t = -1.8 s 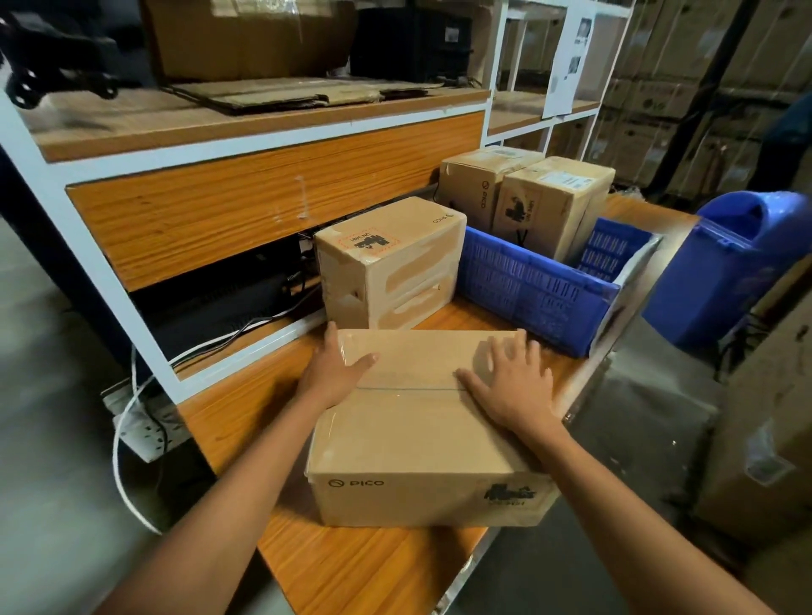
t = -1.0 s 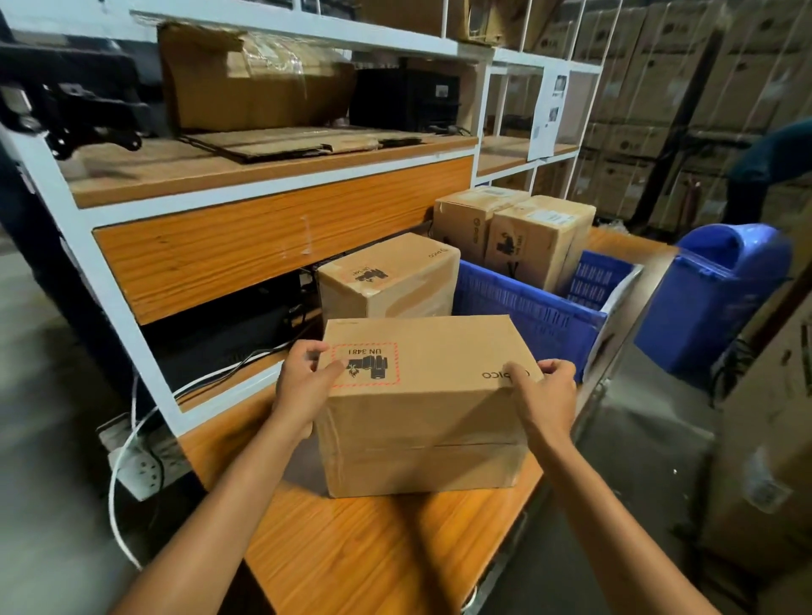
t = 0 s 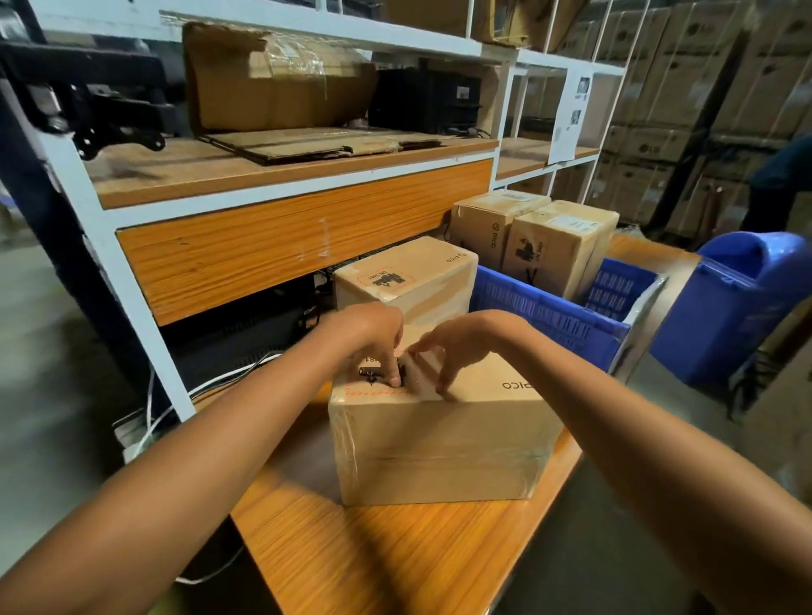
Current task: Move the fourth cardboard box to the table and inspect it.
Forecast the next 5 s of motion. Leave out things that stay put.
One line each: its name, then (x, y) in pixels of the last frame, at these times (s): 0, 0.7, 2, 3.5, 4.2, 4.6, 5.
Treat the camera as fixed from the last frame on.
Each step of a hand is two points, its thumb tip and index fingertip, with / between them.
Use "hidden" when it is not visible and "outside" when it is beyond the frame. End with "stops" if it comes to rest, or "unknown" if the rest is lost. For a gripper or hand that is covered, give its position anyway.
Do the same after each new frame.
brown PICO cardboard box: (440, 416) (449, 418) (448, 413) (448, 451) (439, 456) (435, 458) (432, 459)
left hand: (398, 382)/(391, 345) (469, 361)/(472, 345) (395, 370)/(374, 338) (349, 409)/(337, 427) (391, 470)/(378, 417) (360, 478)/(374, 401) (380, 455)/(380, 372)
right hand: (437, 388)/(408, 348) (511, 378)/(478, 349) (405, 367)/(401, 349) (552, 405)/(556, 417) (455, 457)/(456, 450) (429, 477)/(395, 428) (413, 446)/(389, 391)

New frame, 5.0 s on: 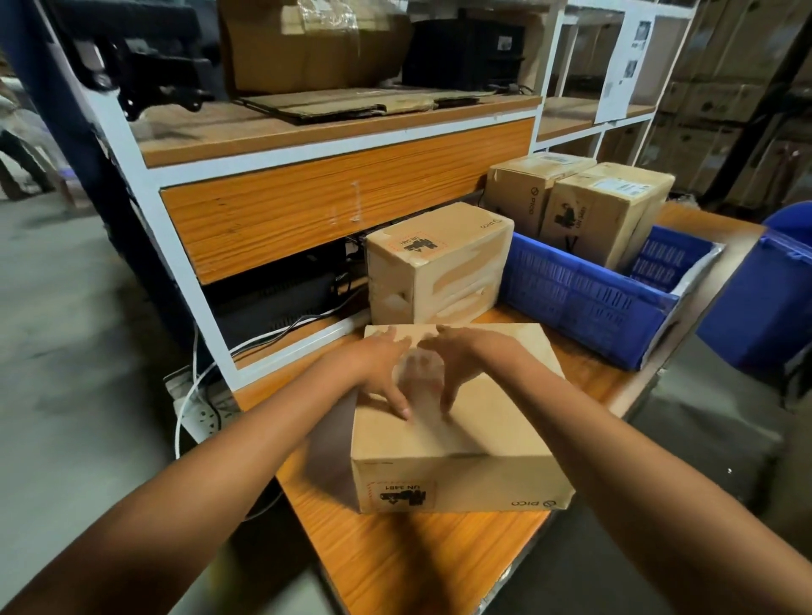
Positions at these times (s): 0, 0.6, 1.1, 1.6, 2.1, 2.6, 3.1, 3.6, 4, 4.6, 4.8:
brown PICO cardboard box: (459, 421) (460, 420) (469, 421) (468, 420) (470, 422) (465, 420) (461, 415) (464, 397) (468, 386) (456, 380) (459, 380)
left hand: (408, 415)/(410, 336) (458, 410)/(456, 334) (496, 404)/(496, 336) (522, 427)/(521, 369) (476, 423)/(474, 406) (395, 414)/(419, 348) (418, 360)/(403, 325) (363, 294)/(367, 314) (361, 316)/(366, 319) (369, 336)/(369, 327) (396, 327)/(396, 316)
right hand: (441, 407)/(418, 354) (491, 408)/(463, 344) (527, 406)/(501, 343) (547, 422)/(521, 377) (511, 422)/(497, 405) (458, 417)/(428, 358) (480, 360)/(496, 334) (546, 320)/(578, 317) (576, 309)/(585, 330) (550, 329)/(576, 311) (453, 322)/(453, 312)

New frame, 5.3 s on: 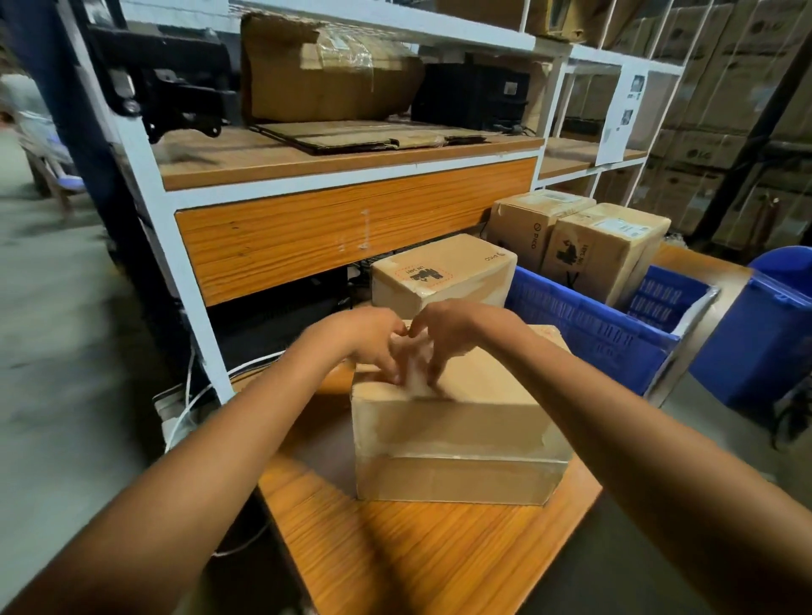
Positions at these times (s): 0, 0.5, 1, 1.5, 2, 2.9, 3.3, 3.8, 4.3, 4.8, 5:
brown PICO cardboard box: (459, 413) (459, 413) (466, 414) (463, 413) (462, 410) (453, 446) (451, 444) (456, 443) (455, 442) (466, 427) (456, 412)
left hand: (400, 378)/(404, 335) (434, 375)/(429, 350) (469, 360)/(439, 362) (432, 364)/(425, 369) (397, 341)/(359, 315) (411, 440)/(398, 381) (410, 449)/(404, 381) (451, 440)/(444, 369) (453, 438)/(439, 371) (413, 371)/(387, 356) (393, 373)/(376, 368)
right hand: (427, 378)/(410, 342) (474, 369)/(456, 345) (515, 374)/(496, 348) (509, 378)/(513, 392) (521, 363)/(565, 329) (476, 434)/(489, 401) (454, 446)/(451, 396) (497, 434)/(470, 383) (522, 438)/(504, 376) (546, 370)/(534, 356) (544, 349)/(517, 333)

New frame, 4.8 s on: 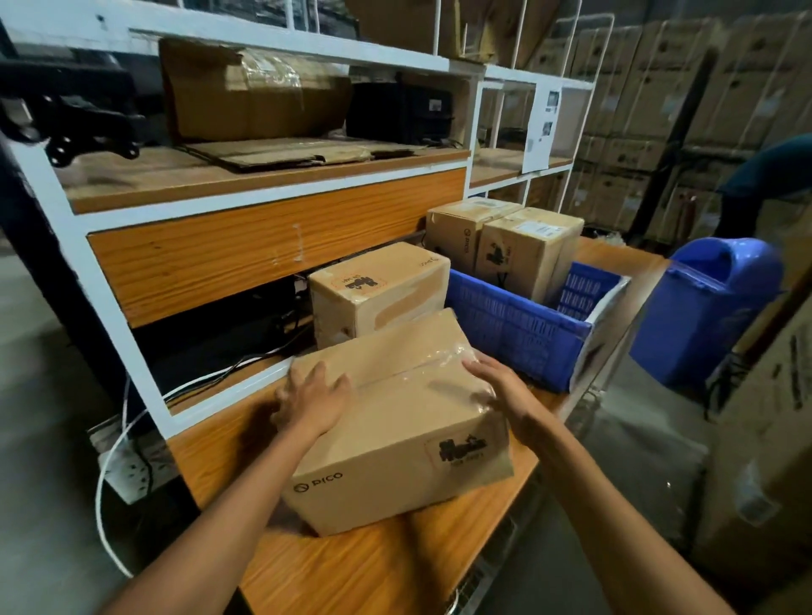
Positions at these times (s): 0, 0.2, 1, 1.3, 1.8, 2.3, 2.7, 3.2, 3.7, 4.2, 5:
brown PICO cardboard box: (396, 422) (386, 410) (409, 424) (405, 421) (406, 421) (408, 417) (415, 417) (417, 417) (418, 443) (418, 445) (413, 408)
left hand: (346, 375)/(323, 363) (329, 379)/(316, 376) (359, 329)/(384, 336) (389, 349)/(388, 310) (406, 352)/(403, 319) (412, 324)/(395, 320) (419, 310)/(412, 297) (361, 289)/(401, 314) (334, 357)/(368, 386) (359, 351)/(385, 380) (348, 347)/(379, 357)
right hand: (457, 361)/(450, 350) (449, 342)/(427, 329) (452, 342)/(467, 321) (431, 358)/(429, 333) (427, 353)/(419, 323) (418, 332)/(419, 315) (436, 322)/(433, 308) (471, 320)/(448, 334) (510, 373)/(470, 398) (485, 357)/(456, 393) (493, 354)/(460, 360)

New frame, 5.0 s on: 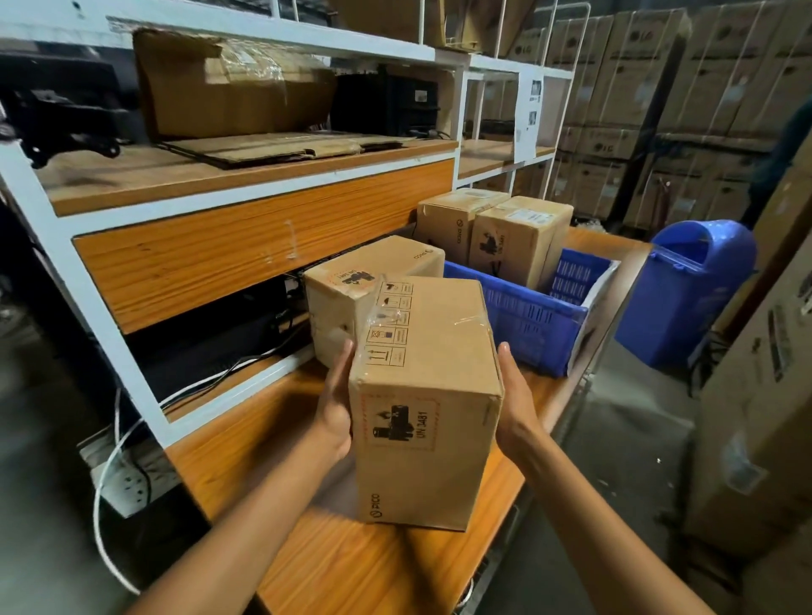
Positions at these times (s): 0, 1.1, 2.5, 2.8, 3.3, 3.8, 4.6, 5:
brown PICO cardboard box: (424, 399) (426, 405) (399, 383) (349, 457) (316, 484) (282, 421) (265, 369) (264, 375)
left hand: (356, 342)/(386, 351) (417, 350)/(425, 296) (316, 357)/(337, 340) (337, 287)/(302, 283) (183, 479)/(190, 460) (186, 444)/(130, 425) (186, 363)/(143, 349) (245, 321)/(213, 280)
right hand: (500, 342)/(467, 350) (436, 347)/(432, 318) (435, 271)/(440, 252) (368, 357)/(343, 326) (388, 356)/(386, 341) (364, 375)/(360, 325) (329, 321)/(328, 292) (334, 346)/(355, 287)

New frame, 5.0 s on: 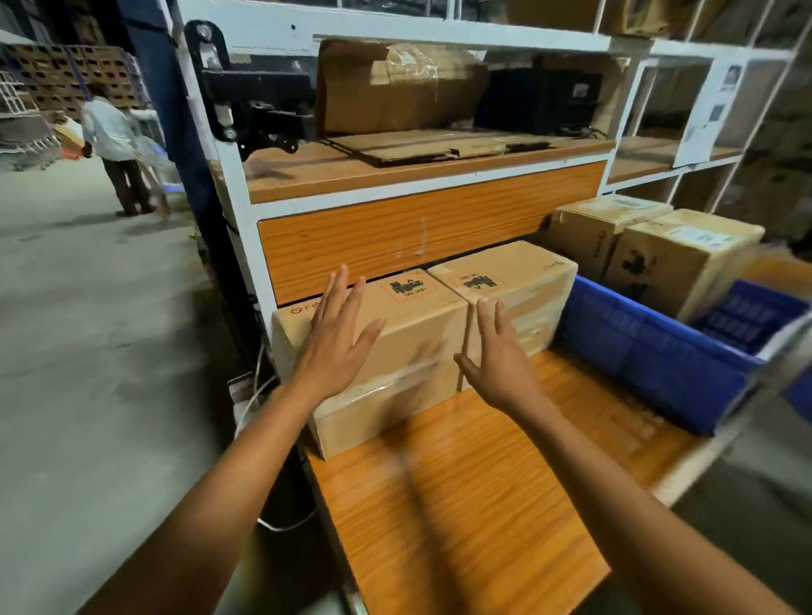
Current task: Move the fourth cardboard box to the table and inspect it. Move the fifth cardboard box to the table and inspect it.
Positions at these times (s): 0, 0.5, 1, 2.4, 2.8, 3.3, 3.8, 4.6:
left hand: (384, 316)/(362, 273) outside unknown
right hand: (456, 351)/(486, 296) outside unknown

